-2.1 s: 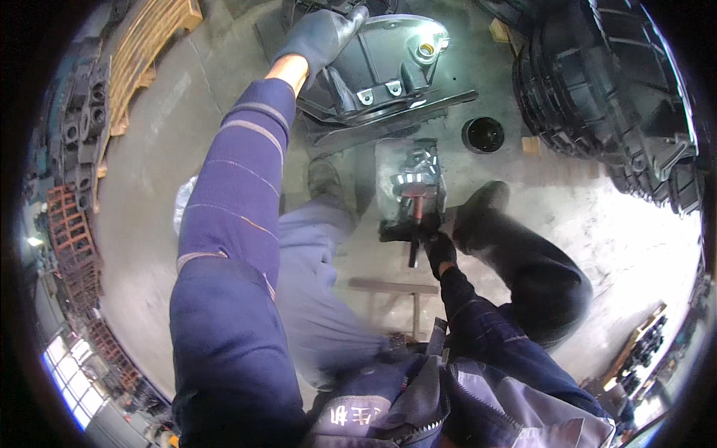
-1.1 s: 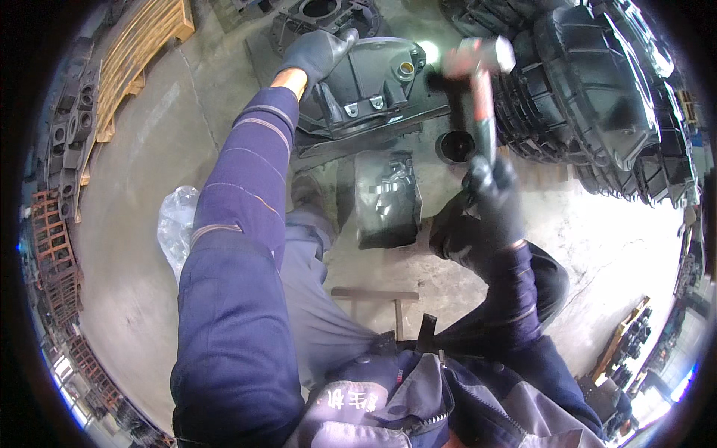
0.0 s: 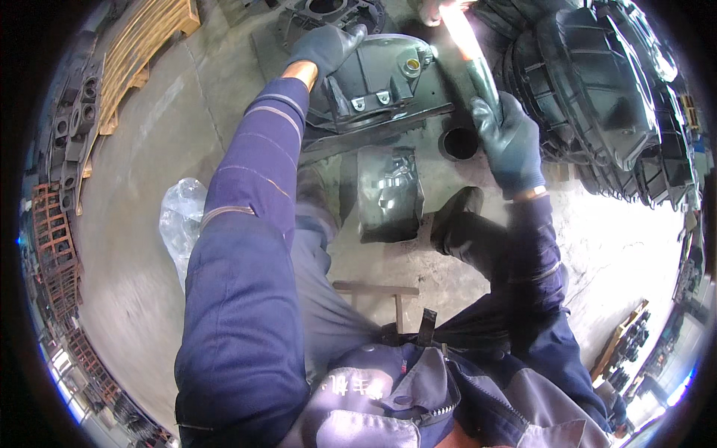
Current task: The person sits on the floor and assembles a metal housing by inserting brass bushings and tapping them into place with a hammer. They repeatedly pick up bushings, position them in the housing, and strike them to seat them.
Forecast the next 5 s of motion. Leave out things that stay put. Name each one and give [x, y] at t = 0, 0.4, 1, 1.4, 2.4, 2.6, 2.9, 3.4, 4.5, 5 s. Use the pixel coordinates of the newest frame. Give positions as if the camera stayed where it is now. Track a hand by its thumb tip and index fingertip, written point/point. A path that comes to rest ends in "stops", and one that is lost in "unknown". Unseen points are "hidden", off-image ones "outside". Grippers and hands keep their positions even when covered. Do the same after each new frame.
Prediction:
red-handled hammer: [468, 50] [435, 152] [374, 206] [374, 206] [374, 206] [374, 206] [374, 206] [385, 201] hidden hidden
dark cast metal housing: [367, 76] [351, 97] [351, 98] [362, 76] [366, 76] [362, 80] [354, 110] [367, 77] stops
cylindrical steel bushing driver: hidden hidden hidden [390, 165] [422, 51] [413, 50] [414, 55] [416, 65] stops
right hand: [471, 107]/[480, 104] [430, 201]/[428, 202] [397, 174]/[408, 176] [381, 164]/[392, 171] [416, 47]/[425, 60] [414, 45]/[429, 50] [393, 204]/[398, 207] [380, 201]/[374, 210] [539, 20]/[547, 27] [548, 10]/[556, 19]

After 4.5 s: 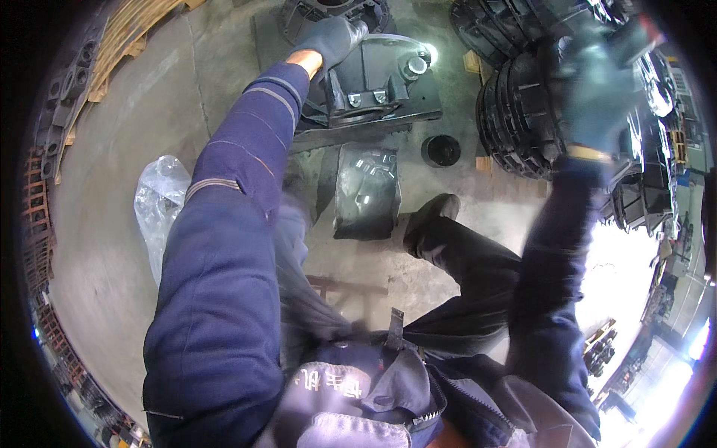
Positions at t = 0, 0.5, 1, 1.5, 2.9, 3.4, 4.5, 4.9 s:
red-handled hammer: [631, 43] [625, 22] [615, 23] [604, 18] [459, 88] [449, 98] [378, 211] [383, 213]
right hand: [546, 46]/[552, 54] [556, 39]/[562, 48] [554, 42]/[559, 51] [556, 46]/[562, 54] [479, 129]/[490, 126] [474, 125]/[482, 121] [370, 222]/[377, 212] [409, 79]/[423, 67]

